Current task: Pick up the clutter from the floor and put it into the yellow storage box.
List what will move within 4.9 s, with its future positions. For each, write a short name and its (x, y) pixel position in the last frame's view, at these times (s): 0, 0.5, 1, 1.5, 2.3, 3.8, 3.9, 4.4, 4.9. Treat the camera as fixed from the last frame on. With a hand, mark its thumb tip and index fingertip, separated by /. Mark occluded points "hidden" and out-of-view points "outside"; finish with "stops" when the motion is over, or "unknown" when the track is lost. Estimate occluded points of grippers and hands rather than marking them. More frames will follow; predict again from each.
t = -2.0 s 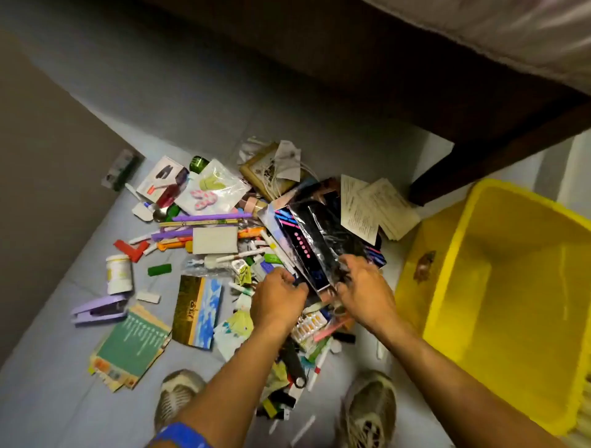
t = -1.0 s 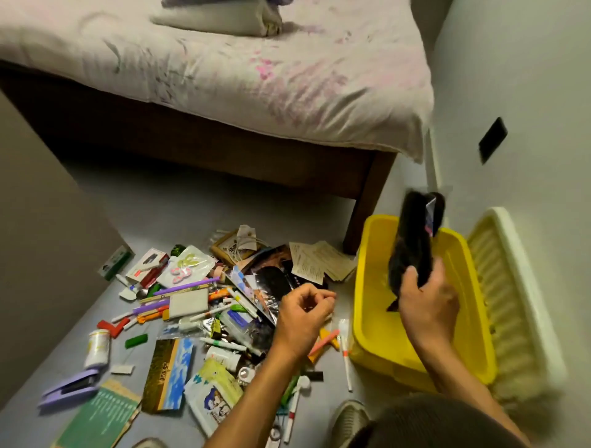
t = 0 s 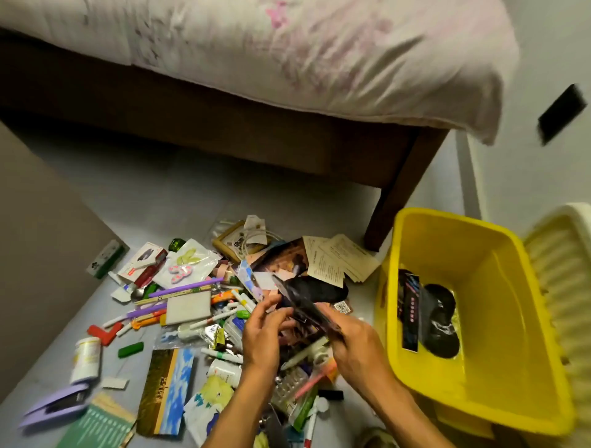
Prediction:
black eye mask in clear wrapper: (307, 307) (407, 300) (420, 300) (420, 300) (420, 300) hidden hidden hidden hidden
black fabric eye mask: (319, 289) (319, 289) (314, 290) (321, 288) (402, 261) (431, 289) (431, 289) (431, 289) hidden
stack of postcards: (339, 259) (339, 259) (345, 253) (353, 256) (497, 272) (438, 342) (438, 342) (438, 342) hidden
pinkish-brown magazine: (286, 261) (286, 261) (286, 261) (286, 261) (286, 261) (293, 279) (313, 280) (477, 344) hidden
blue anime booklet: (248, 277) (248, 277) (248, 277) (248, 277) (248, 277) (240, 281) (249, 275) (368, 253) (441, 328)
left hand: (285, 309)/(286, 298) (291, 319)/(297, 309) (304, 296)/(297, 284) (302, 293)/(299, 283) (391, 293)/(386, 266) (258, 314)/(272, 315) (257, 309)/(266, 305) (339, 288)/(353, 276) (386, 299)/(365, 284)
right hand: (329, 328)/(309, 306) (400, 341)/(399, 293) (300, 267)/(322, 252) (334, 260)/(348, 253) (503, 287)/(498, 302) (326, 285)/(334, 294) (358, 285)/(365, 294) (544, 334)/(560, 319) (468, 335)/(485, 310)

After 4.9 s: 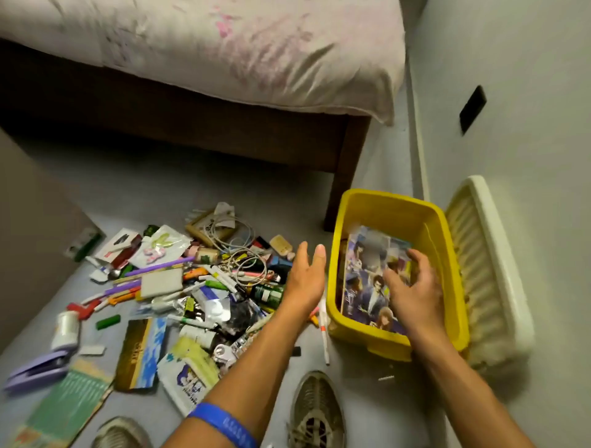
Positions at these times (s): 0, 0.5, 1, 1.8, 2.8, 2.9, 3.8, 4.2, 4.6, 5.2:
blue anime booklet: (374, 280) (361, 298) (361, 298) (361, 298) (361, 298) (361, 298) (361, 298) (361, 298) hidden hidden
yellow-green wet wipes pack: (188, 374) (217, 379) (203, 386) (348, 234) (396, 267) stops
pink and cream sticks: (295, 325) (294, 324) (305, 314) (407, 249) (374, 313) stops
dark green bottle: (268, 296) (268, 296) (268, 296) (268, 296) (268, 296) (268, 296) (279, 284) (393, 255) (377, 321) (377, 321)
orange plastic tool: (307, 317) (307, 317) (307, 317) (307, 317) (304, 320) (287, 332) (302, 300) (399, 270) (350, 285) (350, 285)
green and white flat box: hidden (267, 362) (267, 362) hidden (270, 347) (245, 334) (190, 305) (357, 250) (355, 277) (355, 277)
left hand: (318, 248)/(307, 243) (202, 356)/(188, 343) (199, 363)/(164, 363) (318, 216)/(306, 224) (259, 348)/(258, 345) (241, 336)/(242, 330) (221, 298)/(209, 295) (330, 219)/(343, 234) (238, 311)/(233, 307) (233, 312)/(230, 313)
right hand: (379, 271)/(393, 253) (270, 343)/(266, 333) (274, 329)/(265, 313) (381, 236)/(386, 237) (293, 344)/(286, 322) (284, 338)/(282, 322) (271, 286)/(278, 289) (421, 250)/(371, 262) (296, 284)/(283, 293) (246, 299)/(253, 296)

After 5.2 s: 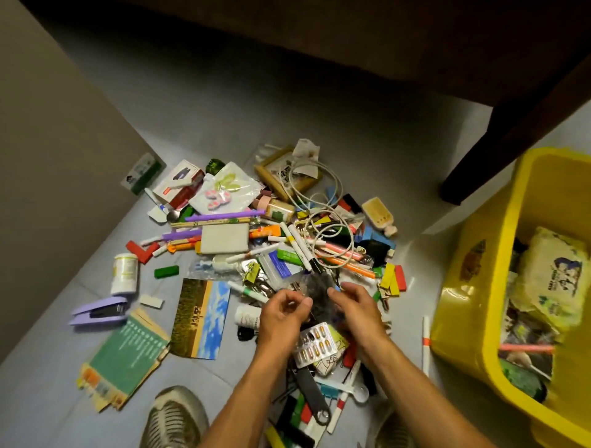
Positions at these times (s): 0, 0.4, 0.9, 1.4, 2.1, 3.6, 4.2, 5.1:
small clear bag with dark contents: (320, 294) (420, 321) (583, 357) hidden hidden hidden hidden hidden
bunch of white markers: hidden hidden outside outside outside (352, 377) (316, 405) (576, 332)
handful of small colored blocks and clips: (291, 420) (291, 420) (291, 420) (290, 428) (289, 441) (295, 431) (301, 435) (444, 331)
left hand: (309, 303)/(306, 306) (343, 293)/(351, 296) (330, 376)/(331, 373) (320, 380)/(299, 383) outside/(280, 442) outside/(282, 429) (299, 446)/(288, 438) (462, 327)/(470, 346)
right hand: (329, 289)/(335, 282) (483, 311)/(433, 302) (408, 394)/(395, 384) (337, 395)/(333, 381) outside (323, 405)/(320, 402) (318, 430)/(314, 418) (581, 389)/(582, 409)

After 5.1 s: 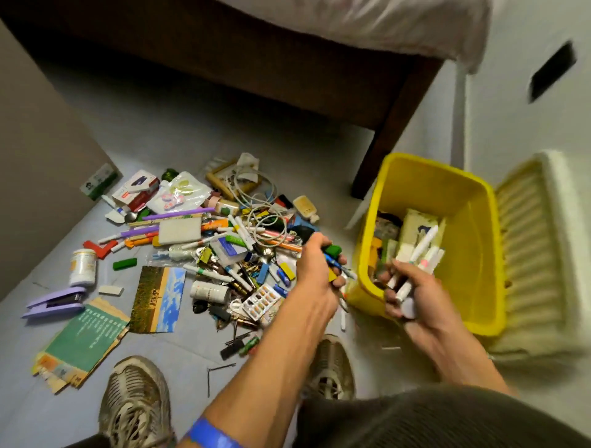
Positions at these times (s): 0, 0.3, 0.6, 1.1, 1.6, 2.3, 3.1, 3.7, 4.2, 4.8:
bunch of white markers: (417, 263) (431, 252) (413, 287) stops
handful of small colored blocks and clips: (332, 260) (392, 235) hidden hidden hidden hidden hidden hidden hidden hidden
white marker with red band: (293, 353) (293, 353) (293, 353) (291, 375) (271, 354) (252, 363) (228, 375) (315, 302) (382, 255) hidden
red and green blocks: (252, 348) (252, 348) (252, 348) (252, 348) (252, 348) hidden hidden (296, 303) (386, 246) hidden
left hand: (332, 245)/(335, 252) (364, 200)/(386, 226) (284, 251)/(306, 256) (228, 374)/(211, 366) (210, 375)/(209, 375) (203, 373)/(207, 371) (206, 383)/(204, 381) (269, 313)/(271, 321) (339, 248)/(344, 248) (239, 345)/(228, 331)
right hand: (387, 264)/(386, 271) (477, 227)/(431, 249) (381, 262)/(351, 270) (281, 352)/(276, 345) (273, 350)/(269, 347) (251, 348)/(253, 344) (231, 360)/(234, 355) (301, 289)/(294, 289) (424, 234)/(398, 237) (295, 328)/(295, 319)

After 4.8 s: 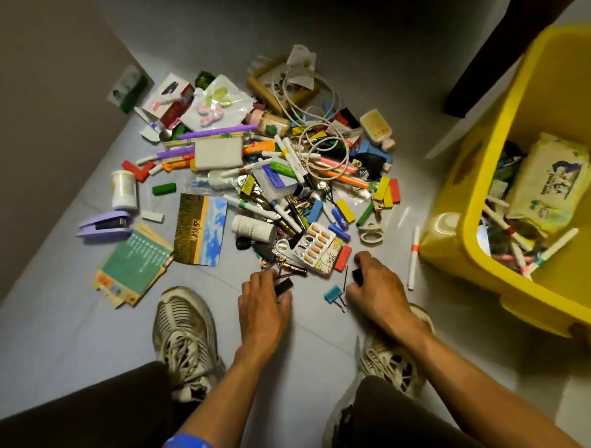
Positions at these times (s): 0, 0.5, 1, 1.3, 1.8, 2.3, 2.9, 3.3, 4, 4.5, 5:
black block: (358, 276) (354, 275) (350, 273) (347, 272) outside hidden hidden hidden hidden hidden hidden
pill blister pack and small yellow box: (316, 246) (316, 246) (330, 246) (329, 239) (541, 146) (526, 135) stops
white marker with orange band: (414, 258) (414, 258) (414, 258) (414, 258) (414, 258) (396, 251) (376, 244) (381, 203) (392, 205) (367, 194) (395, 225)
red and yellow blocks: (388, 191) (388, 191) (388, 191) (388, 191) (388, 191) (388, 191) (388, 191) (389, 185) (396, 195) (391, 210) (386, 227)
handful of green and yellow blocks: hidden hidden hidden hidden hidden hidden (356, 207) (356, 207) (333, 215) (347, 221) (335, 214)
left hand: (287, 290)/(276, 273) (269, 287)/(271, 291) (336, 265)/(311, 232) (331, 245)/(329, 234) outside (363, 209)/(379, 214) (339, 240)/(342, 230) (334, 232)/(348, 208) (322, 219)/(332, 219) (355, 243)/(338, 218) (333, 222)/(332, 226)
right hand: (353, 280)/(354, 270) (324, 302)/(329, 287) (356, 250)/(351, 251) (336, 241)/(327, 240) outside (422, 242)/(410, 229) (384, 256)/(386, 239) (364, 207)/(387, 185) (382, 206)/(395, 196) (366, 194)/(377, 193) (372, 226)/(376, 227)

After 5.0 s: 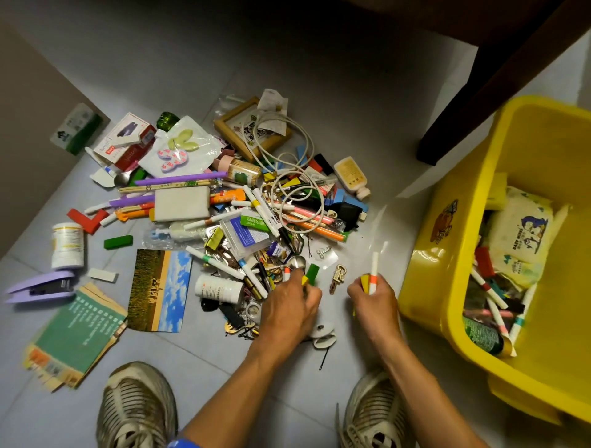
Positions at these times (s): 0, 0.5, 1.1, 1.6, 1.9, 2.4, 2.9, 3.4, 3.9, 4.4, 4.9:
white marker with orange band: (373, 274) (373, 293) (346, 288) (556, 270) (503, 228) (503, 228) (503, 228) (503, 228) (503, 228) (503, 228) hidden
red and yellow blocks: (364, 282) (364, 307) (327, 333) hidden hidden hidden hidden hidden hidden hidden hidden
handful of green and yellow blocks: (310, 275) (314, 320) (303, 288) outside hidden hidden hidden hidden hidden hidden hidden
handful of marker, caps and metal bits: hidden hidden hidden hidden hidden (290, 312) (290, 312) (286, 311) (279, 299) (302, 265) outside
left hand: (309, 283)/(308, 286) (313, 324)/(306, 313) (301, 291)/(313, 302) (590, 239)/outside (326, 259)/(353, 258) (258, 378)/(253, 359) (247, 371)/(251, 361) (228, 310)/(208, 298) (265, 293)/(272, 285) (289, 271)/(306, 261) outside
right hand: (350, 283)/(354, 285) (351, 315)/(350, 312) (325, 309)/(316, 290) outside (476, 274)/(437, 266) (313, 360)/(309, 352) (324, 364)/(323, 349) (291, 301)/(319, 270) (273, 301)/(276, 279) (303, 277)/(299, 256) outside

